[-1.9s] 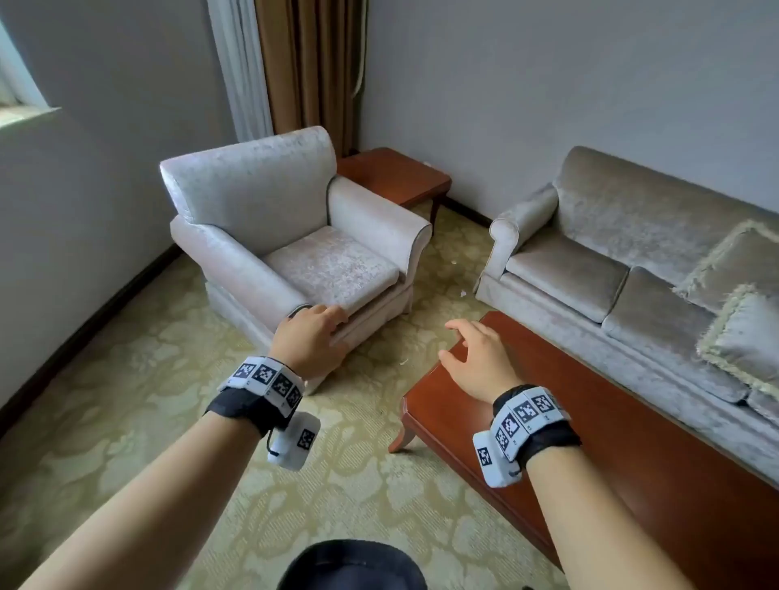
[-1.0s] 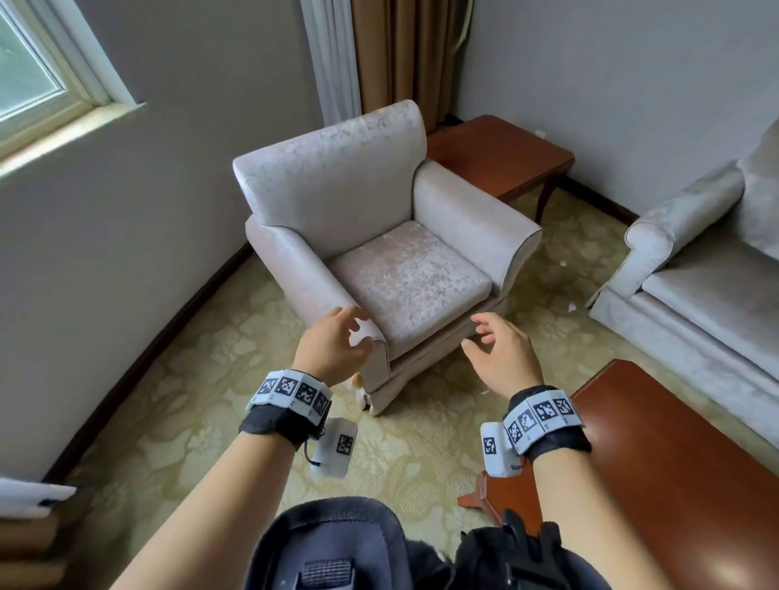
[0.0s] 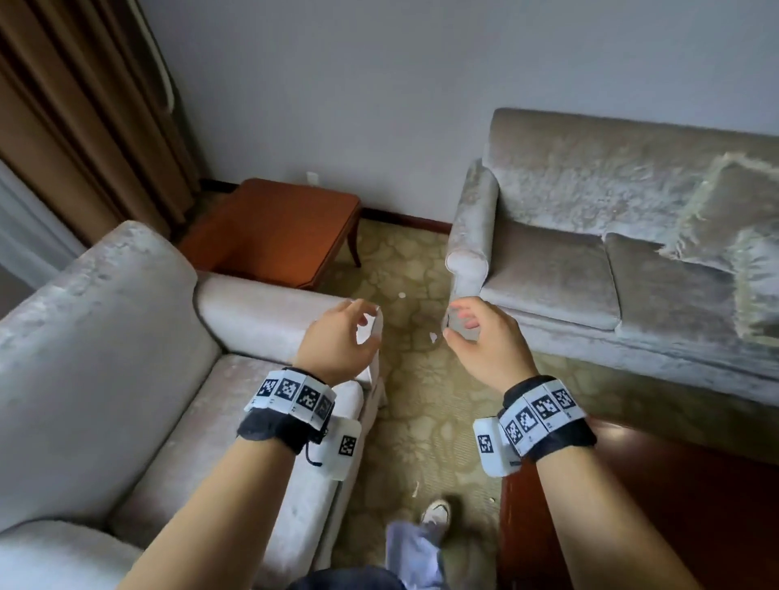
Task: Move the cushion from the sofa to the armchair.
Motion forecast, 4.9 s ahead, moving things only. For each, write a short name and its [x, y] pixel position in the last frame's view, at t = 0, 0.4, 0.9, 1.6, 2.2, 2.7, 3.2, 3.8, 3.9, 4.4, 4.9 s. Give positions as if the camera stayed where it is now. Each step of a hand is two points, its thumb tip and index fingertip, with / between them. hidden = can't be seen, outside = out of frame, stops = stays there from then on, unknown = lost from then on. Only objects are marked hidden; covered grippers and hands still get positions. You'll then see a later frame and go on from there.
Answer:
left hand: [379, 332]/[377, 316] [408, 229]/[405, 218] [481, 172]/[482, 164] [609, 153]/[612, 148] [749, 171]/[752, 168] outside outside outside outside outside outside
right hand: [448, 331]/[450, 308] [466, 239]/[468, 222] [539, 192]/[544, 181] [660, 180]/[672, 176] outside outside outside outside outside outside outside

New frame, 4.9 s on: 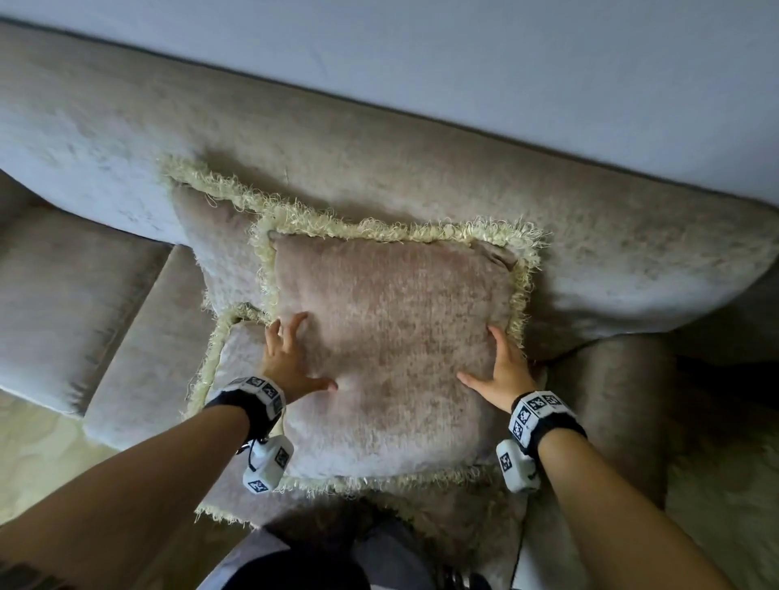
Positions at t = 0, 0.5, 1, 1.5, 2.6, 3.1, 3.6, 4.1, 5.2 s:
fringed beige velvet cushion: [392, 353] [395, 350] [395, 354] [197, 366] outside outside outside outside outside
left hand: [340, 389]/[303, 313] [348, 389]/[295, 311] [340, 396]/[285, 317] [101, 467]/outside outside outside outside outside outside
right hand: [458, 373]/[491, 327] [451, 373]/[497, 328] [451, 375]/[495, 323] [301, 371]/[360, 291] outside outside outside outside outside

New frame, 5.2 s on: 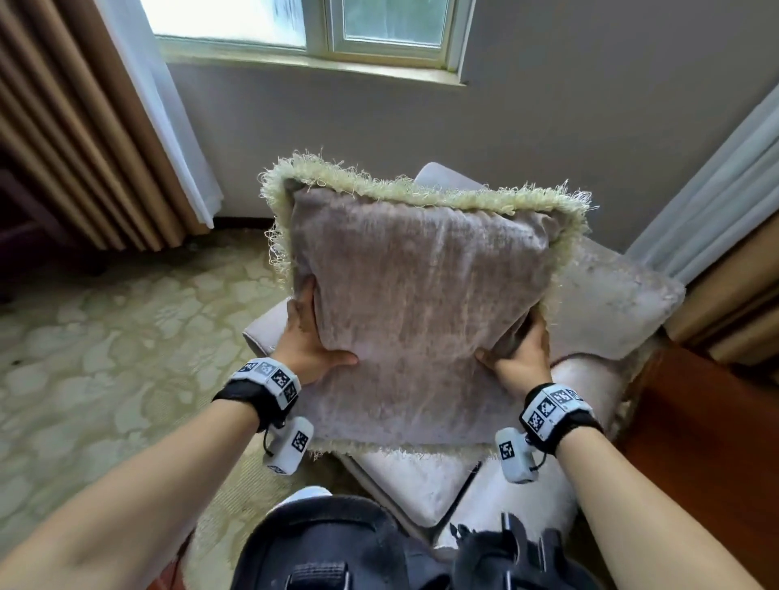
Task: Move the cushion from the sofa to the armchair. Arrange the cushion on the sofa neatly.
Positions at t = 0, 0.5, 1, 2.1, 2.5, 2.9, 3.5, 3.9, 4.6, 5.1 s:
fringed beige velvet cushion: [416, 316] [443, 249] [471, 261] [476, 278] [467, 261] [467, 261] [467, 261] hidden hidden hidden
left hand: [358, 357]/[305, 273] [395, 274]/[376, 212] [422, 280]/[425, 225] [428, 286]/[432, 274] [468, 269]/[478, 265] [557, 317]/[573, 315] outside outside unknown
right hand: [476, 350]/[533, 305] [488, 297]/[544, 284] [498, 321]/[553, 325] [504, 332]/[530, 328] [534, 333]/[553, 331] [628, 425]/[656, 427] outside unknown

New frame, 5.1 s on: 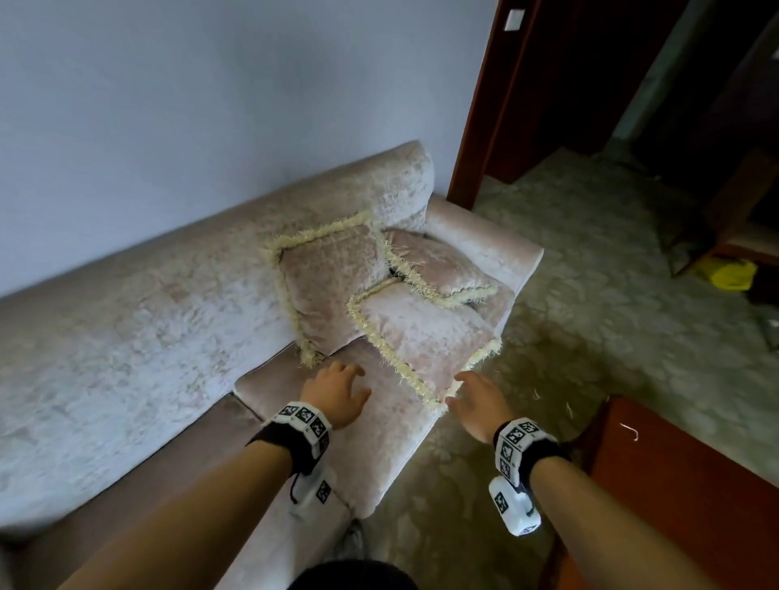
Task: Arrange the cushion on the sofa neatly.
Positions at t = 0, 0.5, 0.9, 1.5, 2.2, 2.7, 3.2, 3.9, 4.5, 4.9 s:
fringed beige velvet cushion: [329, 282] [329, 282] [329, 282] [329, 282] [335, 283] [337, 291] [302, 270] [231, 325] [146, 386] [149, 414]
left hand: [371, 388]/[363, 375] [430, 306]/[422, 299] [421, 286]/[409, 281] [348, 284]/[327, 274] [333, 283]/[287, 290] [332, 284]/[300, 290] [307, 261]/[273, 268] [224, 336]/[153, 347] [119, 407]/[14, 441] [70, 433]/outside
right hand: [446, 399]/[453, 378] [494, 314]/[499, 303] [475, 274]/[472, 266] [414, 262]/[409, 252] [365, 253]/[371, 246] [365, 262]/[377, 250] [339, 228]/[347, 213] [284, 273]/[294, 241] [210, 314]/[217, 270] [181, 347]/[208, 304]

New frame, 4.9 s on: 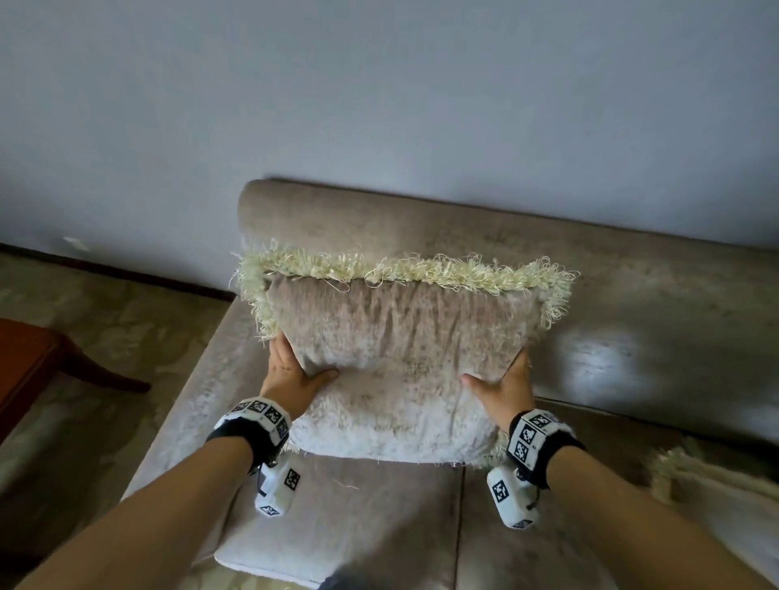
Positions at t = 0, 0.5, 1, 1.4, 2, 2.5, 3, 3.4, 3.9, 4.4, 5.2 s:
fringed beige velvet cushion: [399, 362] [383, 345] [375, 353] [381, 349] stops
fringed beige velvet cushion: [724, 511] [724, 511] [724, 511] [724, 511] [724, 511] [724, 511] [724, 511] outside outside [667, 586] [587, 550]
left hand: [338, 369]/[296, 329] [328, 339]/[297, 310] [318, 343]/[287, 315] [370, 354]/[360, 331] [651, 547]/[633, 496] outside/[732, 556] outside/[720, 547] outside/[675, 535] outside/[684, 513] [617, 569]/[598, 486] [556, 529]/[492, 465]
right hand: [461, 371]/[523, 344] [423, 350]/[476, 338] [429, 371]/[463, 347] [487, 398]/[513, 380] outside outside outside outside outside outside [650, 536]/[685, 516]

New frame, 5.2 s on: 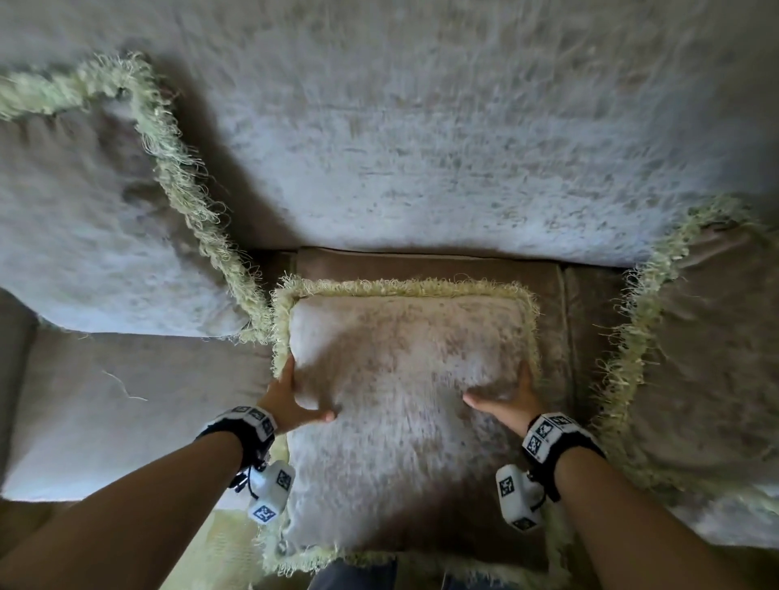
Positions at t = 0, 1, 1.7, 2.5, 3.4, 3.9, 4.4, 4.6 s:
fringed beige velvet cushion: [408, 420] [449, 203] [432, 216] [409, 236] stops
fringed beige velvet cushion: [706, 359] [706, 359] [706, 359] [706, 359] [706, 359] [725, 369] [701, 369] [718, 365]
left hand: [341, 415]/[289, 350] [356, 257]/[281, 189] [355, 246]/[294, 190] [616, 355]/[573, 296] [752, 391]/[706, 343] [774, 358]/[702, 271] [714, 370]/[674, 294] [733, 371]/[709, 294]
right hand: [465, 398]/[525, 362] [554, 247]/[652, 190] [506, 235]/[576, 202] outside outside outside outside outside

